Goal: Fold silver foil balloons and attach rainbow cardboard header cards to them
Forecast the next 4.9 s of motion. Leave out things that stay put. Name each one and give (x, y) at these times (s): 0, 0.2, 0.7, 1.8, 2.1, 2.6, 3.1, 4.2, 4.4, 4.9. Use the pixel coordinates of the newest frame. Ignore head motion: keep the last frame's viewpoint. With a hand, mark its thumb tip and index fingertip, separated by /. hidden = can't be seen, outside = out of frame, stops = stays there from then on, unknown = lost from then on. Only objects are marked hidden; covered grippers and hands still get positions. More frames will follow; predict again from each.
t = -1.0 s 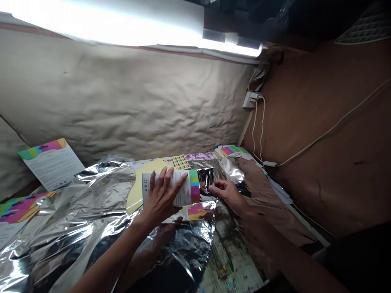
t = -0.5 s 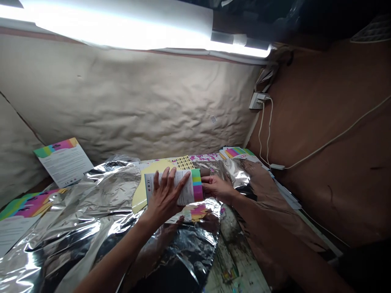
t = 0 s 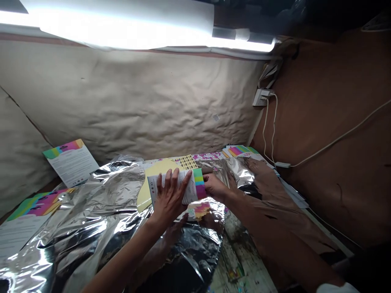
rainbow-topped cardboard package: (177, 188) (174, 186) (185, 211) (203, 242) (204, 244) (202, 250) (206, 252) (200, 259) (204, 260) (196, 249)
left hand: (190, 198)/(189, 172) (187, 197)/(184, 170) (194, 195)/(192, 189) (195, 209)/(193, 204) (198, 208)/(194, 204) (194, 210)/(191, 209) (192, 218)/(203, 213) (196, 218)/(199, 217) (194, 223)/(198, 223) (196, 209)/(194, 215)
right hand: (193, 185)/(191, 183) (197, 177)/(190, 184) (197, 188)/(197, 170) (201, 208)/(202, 203) (202, 209)/(204, 198) (203, 211)/(206, 210) (207, 210)/(204, 203) (204, 224)/(204, 226) (205, 225)/(203, 214) (205, 211)/(202, 204)

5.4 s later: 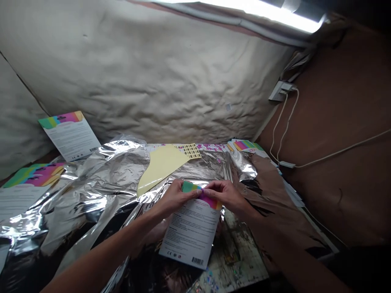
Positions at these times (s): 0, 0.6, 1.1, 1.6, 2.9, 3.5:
rainbow-topped cardboard package: (192, 224) (188, 223) (199, 230) (201, 224) outside outside
large silver foil balloon: (148, 221) (148, 221) (148, 221) (148, 221) (148, 221) (139, 212)
left hand: (204, 192)/(191, 199) (200, 192)/(196, 194) (198, 191)/(193, 193) (194, 182)/(192, 183) (0, 199)/outside (73, 200)/(67, 190)
right hand: (203, 191)/(202, 193) (204, 190)/(200, 189) (201, 193)/(199, 192) (210, 174)/(210, 167) (206, 203)/(202, 188) unknown

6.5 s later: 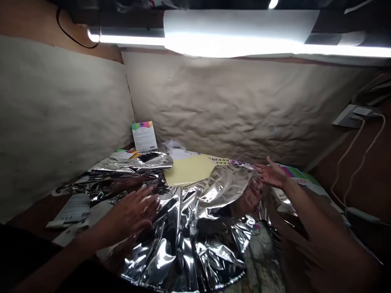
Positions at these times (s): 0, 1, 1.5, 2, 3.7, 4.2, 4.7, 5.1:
large silver foil balloon: (177, 218) (188, 214) (191, 223) (191, 219) (201, 218) (202, 217) (204, 217) (199, 216)
left hand: (148, 214)/(154, 192) (167, 267)/(182, 228) (161, 269)/(177, 233) (174, 262)/(183, 221) unknown
right hand: (256, 160)/(249, 165) (238, 159)/(240, 151) (224, 196)/(224, 182) (214, 200)/(212, 184) outside unknown

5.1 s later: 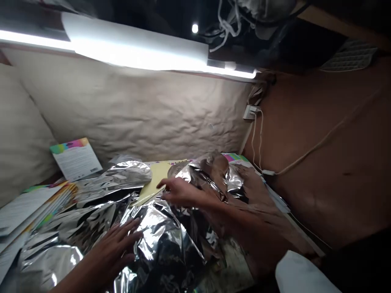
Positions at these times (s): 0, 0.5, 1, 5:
large silver foil balloon: (162, 226) (122, 250) (133, 258) (174, 269)
left hand: (131, 254)/(142, 234) (109, 257)/(110, 253) (123, 268)/(116, 240) outside/(160, 288)
right hand: (162, 197)/(156, 189) (121, 243)/(119, 226) outside/(132, 261) outside/(203, 286)

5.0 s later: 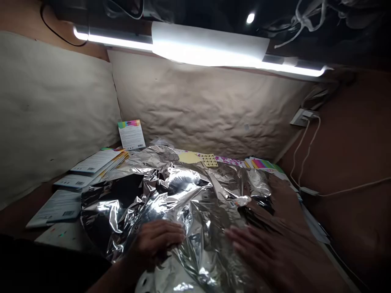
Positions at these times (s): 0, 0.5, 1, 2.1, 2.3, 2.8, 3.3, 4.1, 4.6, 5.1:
large silver foil balloon: (199, 232) (195, 243) (193, 198) (196, 195) (196, 195) (189, 192) (196, 195) (196, 198) (200, 160) (182, 209)
left hand: (176, 248)/(185, 242) (167, 257)/(178, 256) (175, 198)/(173, 198) (185, 202)/(184, 182) (193, 212)/(192, 193) (191, 176)/(189, 164) (158, 189)/(154, 175) (138, 194)/(139, 180) (165, 167)/(148, 131) (166, 230)/(174, 228)
right hand: (245, 275)/(224, 252) (234, 259)/(225, 250) (223, 212)/(231, 224) (226, 212)/(230, 191) (224, 207)/(224, 188) (203, 208)/(202, 193) (196, 169)/(195, 161) (195, 169)/(196, 168) (202, 146)/(205, 144) (198, 257)/(191, 229)

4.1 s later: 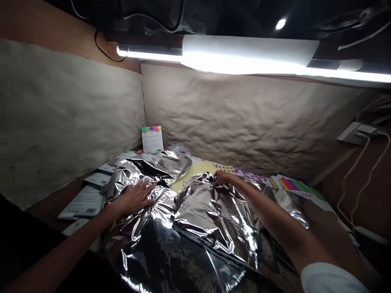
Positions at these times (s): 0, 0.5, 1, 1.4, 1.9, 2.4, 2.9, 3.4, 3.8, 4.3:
large silver foil balloon: (211, 213) (220, 174) (197, 228) (198, 248) (196, 241) (192, 243) (194, 238) (206, 229) (210, 223) (202, 213)
left hand: (152, 200)/(155, 185) (182, 178)/(169, 139) (178, 251)/(187, 250) (179, 252)/(183, 257) (181, 234)/(178, 223) (180, 229)/(175, 219) (180, 244)/(184, 233) unknown
right hand: (211, 180)/(213, 179) (224, 158)/(227, 156) outside/(207, 257) (225, 283)/(216, 269) (222, 247)/(219, 225) (207, 265)/(200, 248) (209, 257)/(202, 251) (245, 238)/(220, 217) (241, 220)/(232, 213) (216, 212)/(223, 215)

